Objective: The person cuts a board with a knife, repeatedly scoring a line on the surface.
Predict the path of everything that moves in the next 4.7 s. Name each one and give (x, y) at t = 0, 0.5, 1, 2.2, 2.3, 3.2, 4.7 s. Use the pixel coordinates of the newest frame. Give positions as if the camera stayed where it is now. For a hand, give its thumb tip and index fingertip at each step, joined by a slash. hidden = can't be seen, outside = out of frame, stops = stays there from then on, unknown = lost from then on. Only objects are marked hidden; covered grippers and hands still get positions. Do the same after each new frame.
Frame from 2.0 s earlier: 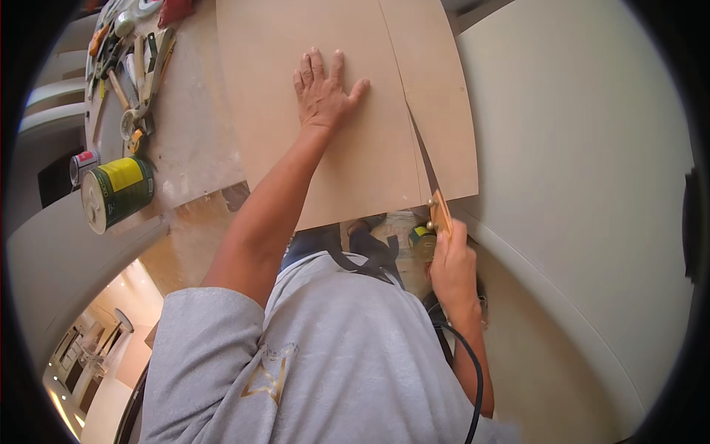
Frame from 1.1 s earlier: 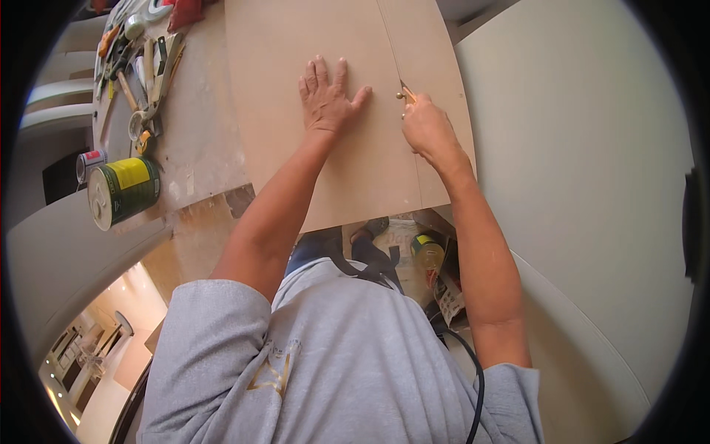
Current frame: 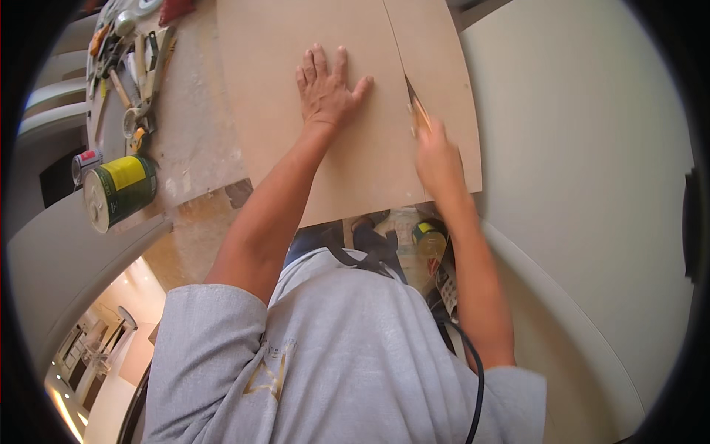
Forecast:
hand saw with orange wooden handle: (417, 107) (420, 146) (432, 186) (424, 167) (419, 94) (438, 192) (409, 88)
right hand: (423, 132)/(429, 127) (426, 177)/(433, 169) (436, 221)/(444, 209) (428, 195)/(434, 178) (423, 115)/(430, 113) (443, 222)/(448, 207) (419, 106)/(427, 101)

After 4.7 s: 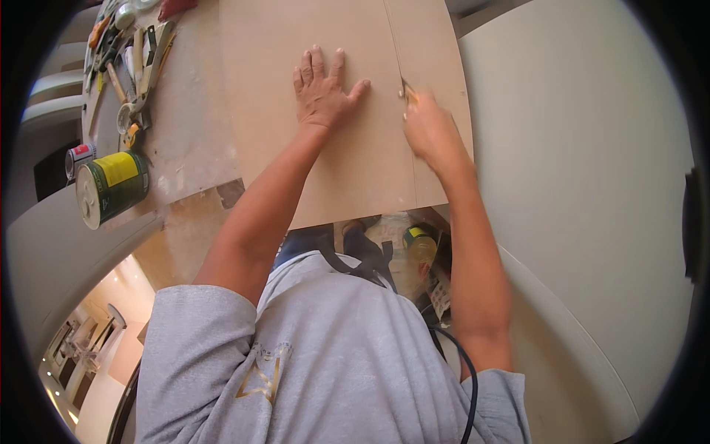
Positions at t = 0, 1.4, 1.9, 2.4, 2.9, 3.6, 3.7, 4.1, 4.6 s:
hand saw with orange wooden handle: (408, 92) (431, 205) (427, 199) (419, 143) (411, 112) (431, 191) (434, 207) (422, 137) (410, 107)
right hand: (417, 111)/(425, 106) (433, 241)/(443, 220) (429, 235)/(436, 221) (425, 174)/(431, 168) (417, 125)/(422, 124) (436, 224)/(440, 217) (438, 241)/(441, 231) (429, 161)/(436, 156) (413, 119)/(418, 124)

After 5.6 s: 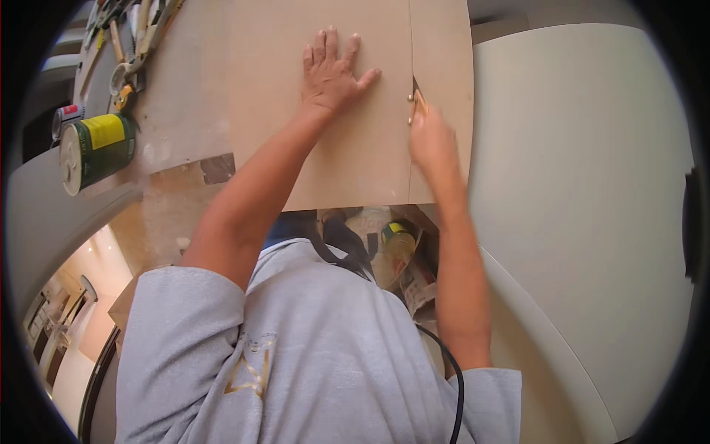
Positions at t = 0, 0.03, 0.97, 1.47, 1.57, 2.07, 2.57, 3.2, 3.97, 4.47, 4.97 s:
hand saw with orange wooden handle: (418, 99) (414, 91) (421, 206) (419, 194) (418, 195) (416, 120) (424, 124) (464, 220) (455, 151) (442, 175) (396, 180)
light brown wooden board: (356, 65) (353, 66) hidden hidden hidden (345, 57) (338, 53) (336, 53) (343, 65) (323, 93) (274, 115)
right hand: (414, 129)/(419, 132) (413, 102)/(418, 108) (419, 220)/(423, 221) (419, 215)/(423, 212) (418, 213)/(422, 210) (426, 122)/(424, 128) (452, 145)/(453, 145) (460, 252)/(460, 250) (451, 164)/(448, 156) (439, 190)/(436, 183) (397, 201)/(391, 197)

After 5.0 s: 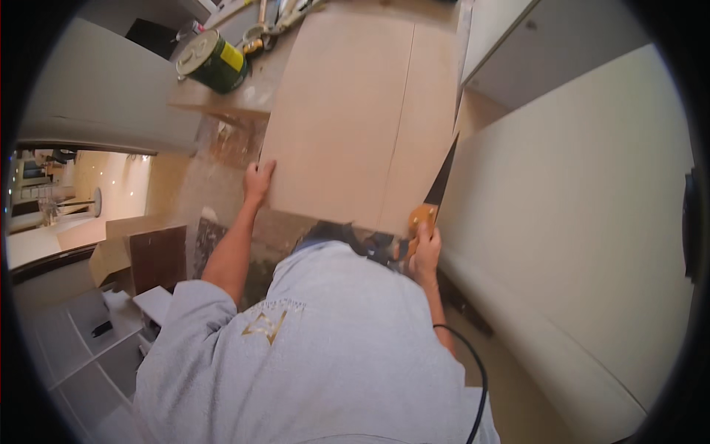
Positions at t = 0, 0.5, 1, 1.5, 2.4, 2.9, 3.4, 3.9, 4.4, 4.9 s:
hand saw with orange wooden handle: (428, 208) (439, 214) (425, 232) (391, 222) (378, 186) (369, 213) (365, 243) (373, 210) (377, 203) (379, 202)
light brown wooden board: (361, 117) (360, 119) (354, 130) (356, 130) (353, 129) (347, 149) (350, 151) stops
left hand: (274, 160)/(264, 163) (330, 218)/(344, 188) (325, 222)/(338, 198) (329, 218)/(348, 198) (334, 236)/(347, 213) (334, 244)/(347, 228) (331, 241)/(349, 228) (337, 246)/(352, 225) (333, 238)/(351, 228) (333, 238)/(351, 228)
right hand: (424, 222)/(420, 221) (433, 226)/(431, 224) (419, 243)/(416, 243) (379, 258)/(395, 245) (371, 205)/(381, 204) (367, 233)/(382, 220) (357, 264)/(374, 251) (368, 233)/(380, 223) (370, 228)/(383, 220) (373, 220)/(383, 214)

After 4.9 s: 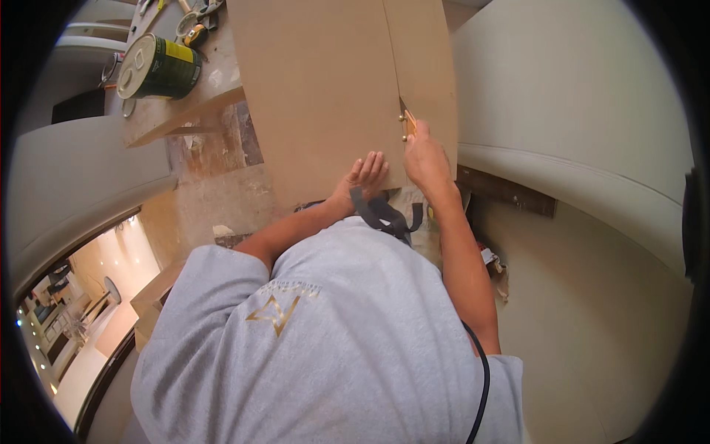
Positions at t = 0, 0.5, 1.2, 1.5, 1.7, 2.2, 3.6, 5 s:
hand saw with orange wooden handle: (408, 119) (409, 122) (410, 145) (413, 125) (410, 133) (408, 128) (412, 158) (410, 131)
light brown wooden board: (347, 81) (345, 83) (341, 87) (349, 86) (349, 87) (346, 87) (343, 95) (352, 98)
right hand: (415, 139)/(420, 129) (414, 137)/(421, 132) (419, 168)/(424, 157) (415, 148)/(422, 141) (416, 158)/(423, 151) (413, 153)/(422, 149) (423, 176)/(424, 153) (414, 155)/(419, 134)

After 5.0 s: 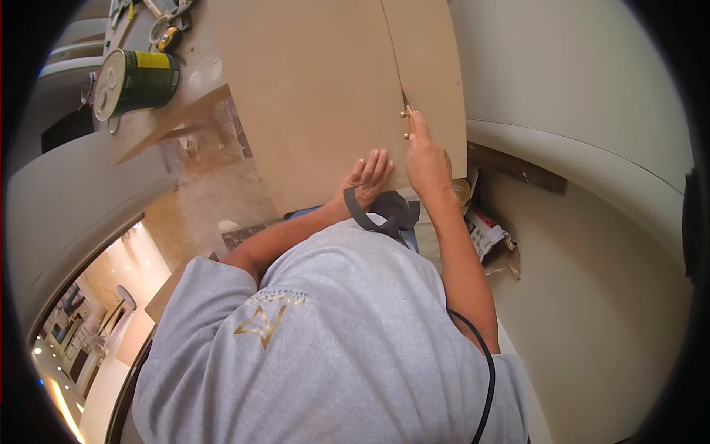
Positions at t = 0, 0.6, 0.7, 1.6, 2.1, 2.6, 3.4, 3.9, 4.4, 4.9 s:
hand saw with orange wooden handle: (408, 113) (407, 110) (407, 128) (408, 114) (408, 117) (415, 140) (415, 149) (412, 132) (408, 126) (400, 103)
light brown wooden board: (342, 82) (344, 83) (336, 82) (342, 87) (339, 87) (337, 87) (336, 85) (339, 84) (334, 66) (332, 63)
right hand: (415, 138)/(418, 115) (414, 132)/(417, 107) (421, 159)/(424, 131) (415, 139)/(419, 114) (419, 153)/(422, 124) (426, 174)/(430, 143) (423, 177)/(427, 145) (423, 161)/(425, 131) (423, 161)/(425, 131) (406, 124)/(407, 100)

